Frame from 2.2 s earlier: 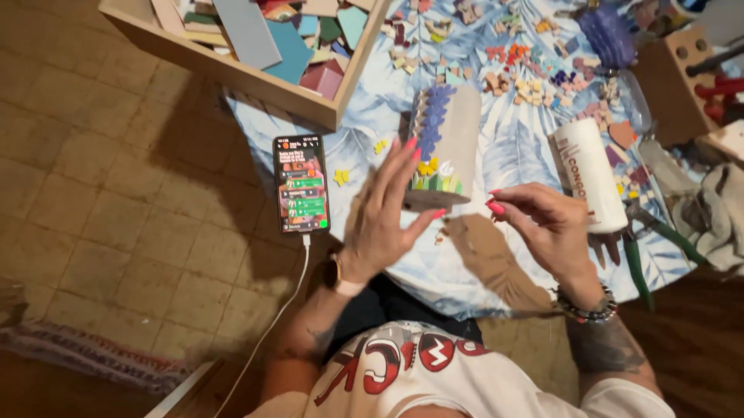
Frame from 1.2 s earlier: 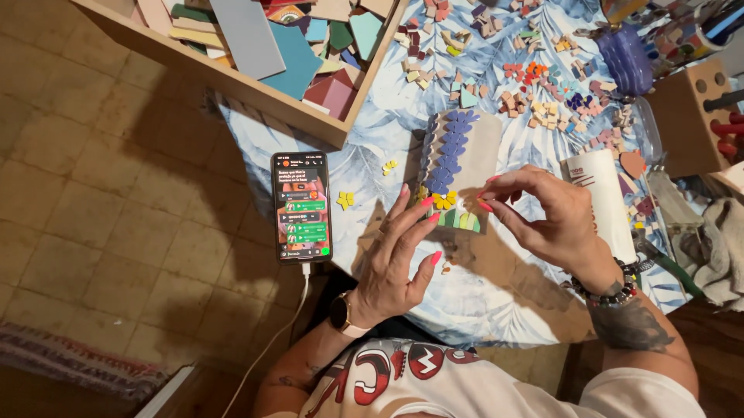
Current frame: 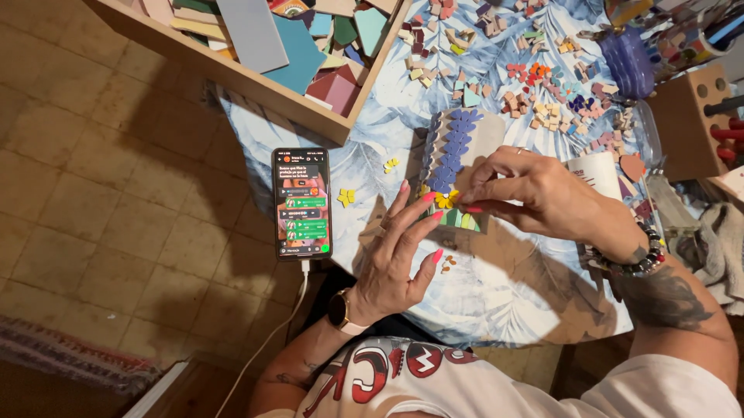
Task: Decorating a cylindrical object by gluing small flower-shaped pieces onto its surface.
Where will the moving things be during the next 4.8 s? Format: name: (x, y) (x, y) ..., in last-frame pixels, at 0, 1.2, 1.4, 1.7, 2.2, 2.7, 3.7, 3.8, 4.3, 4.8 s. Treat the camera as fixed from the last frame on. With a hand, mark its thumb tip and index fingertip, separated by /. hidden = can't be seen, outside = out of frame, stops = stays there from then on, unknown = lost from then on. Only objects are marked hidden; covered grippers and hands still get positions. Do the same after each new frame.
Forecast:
tiny brown mosaic petal: hidden hidden hidden hidden (456, 263) (449, 252) (472, 253) (473, 252) (474, 254) (468, 253)
left hand: (436, 251)/(441, 215) (443, 254)/(438, 210) (442, 254)/(439, 210) (440, 256)/(436, 213) (415, 271)/(419, 243) (412, 278)/(418, 256) (459, 266)/(463, 249) (462, 264)/(467, 249) (458, 260)/(463, 257) (457, 259)/(461, 255)
right hand: (480, 206)/(462, 198) (466, 205)/(467, 203) (465, 206)/(467, 203) (474, 209)/(475, 205) (480, 261)/(477, 253) (452, 249)/(456, 248) (482, 258)/(498, 259) (484, 255)/(495, 257) (480, 262)/(485, 260) (477, 255)/(476, 256)

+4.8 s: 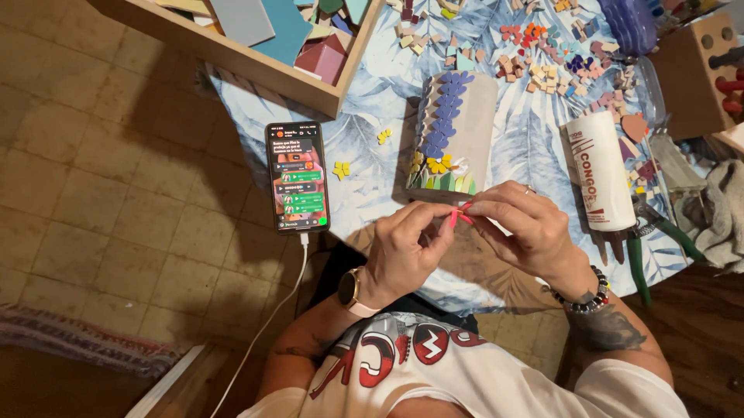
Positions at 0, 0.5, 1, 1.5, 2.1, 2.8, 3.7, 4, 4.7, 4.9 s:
tiny brown mosaic petal: (459, 210) (460, 211) (461, 210) (458, 166) (451, 161) (463, 160) hidden hidden hidden hidden
left hand: (448, 217)/(452, 213) (448, 218)/(451, 211) (450, 217)/(452, 212) (438, 206)/(435, 186) (440, 199)/(434, 177) (445, 201)/(439, 173) (439, 204)/(432, 172) (422, 204)/(422, 179) (399, 217)/(404, 199) (401, 219)/(406, 200)
right hand: (468, 212)/(467, 212) (468, 215)/(472, 213) (467, 214)/(468, 210) (466, 166)/(469, 164) (458, 163)/(456, 161) (472, 163)/(472, 160) (488, 163)/(489, 160) (495, 207)/(493, 200) (457, 242)/(457, 235) (449, 245)/(451, 237)

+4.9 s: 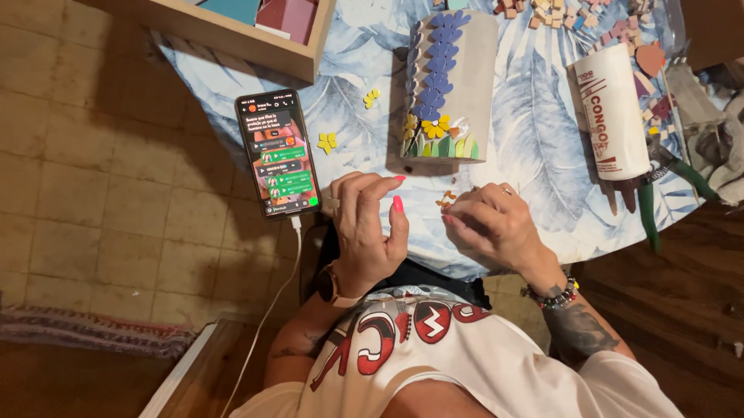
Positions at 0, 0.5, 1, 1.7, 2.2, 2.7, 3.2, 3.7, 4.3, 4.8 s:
tiny brown mosaic petal: hidden hidden (449, 215) (449, 217) (467, 206) (462, 140) (454, 132) (455, 132) (458, 132) (454, 118)
left hand: (395, 203)/(400, 181) (402, 214)/(408, 193) (407, 215)/(412, 194) (401, 214)/(406, 193) (402, 209)/(408, 185) (410, 183)/(416, 162) (419, 185)/(420, 156) (444, 181)/(438, 138) (448, 185)/(437, 140) (454, 182)/(447, 184)
right hand: (450, 219)/(451, 210) (446, 216)/(450, 210) (460, 223)/(469, 211) (450, 219)/(459, 211) (467, 208)/(477, 201) (466, 139)/(474, 132) (458, 131)/(465, 127) (454, 133)/(461, 126) (464, 133)/(467, 123) (658, 147)/(645, 161)

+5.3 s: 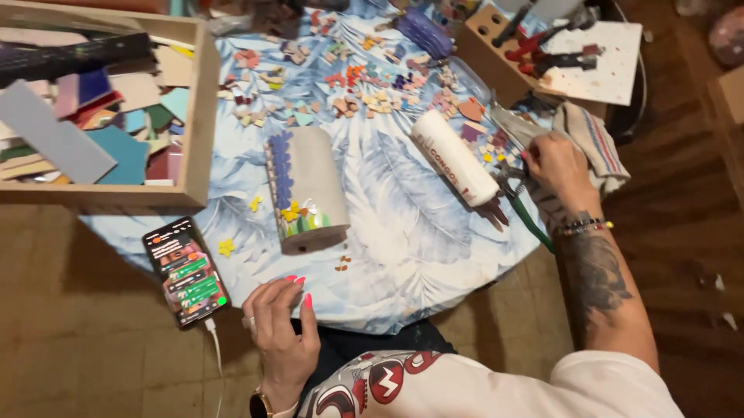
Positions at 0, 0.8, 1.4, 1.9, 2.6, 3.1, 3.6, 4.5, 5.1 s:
long wooden skewer: (511, 130) (439, 228) (410, 194) (391, 218) (388, 222) (391, 216) (396, 215) (392, 222) (387, 228)
left hand: (302, 297)/(298, 284) (341, 297)/(336, 306) (277, 274)/(265, 235) (280, 270)/(269, 234) (279, 273)/(270, 236) (285, 272)/(274, 229) (289, 269)/(277, 226) (286, 269)/(270, 227) (286, 270)/(271, 228)
right hand: (528, 154)/(534, 151) (362, 283)/(363, 290) (344, 207)/(334, 211) (317, 219)/(311, 219) (316, 222)/(310, 221) (329, 216)/(321, 216) (334, 214)/(327, 216) (326, 219)/(320, 219) (314, 224)/(309, 223)

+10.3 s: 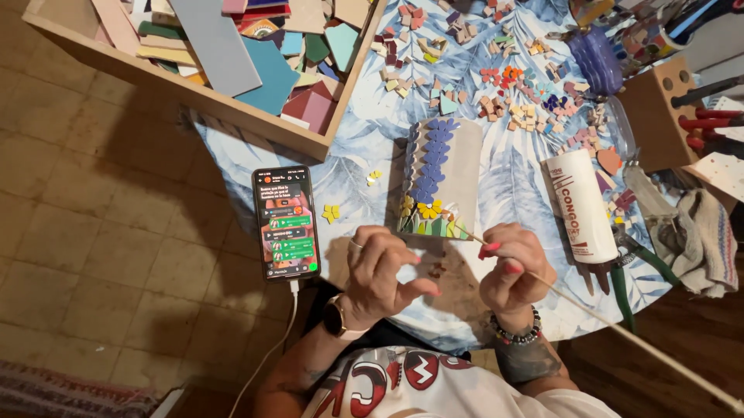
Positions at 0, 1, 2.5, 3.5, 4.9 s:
long wooden skewer: (599, 317) (562, 310) (550, 221) (537, 206) (537, 206)
tiny brown mosaic petal: hidden hidden (461, 291) (481, 261) (452, 193)
left hand: (434, 290)/(409, 264) (420, 283)/(413, 242) (417, 299)/(408, 282) (414, 270)/(406, 248) (413, 250)/(409, 227)
right hand: (520, 265)/(494, 252) (488, 255)/(472, 243) (524, 262)/(534, 259) (478, 265)/(486, 255) (462, 194)/(458, 186)

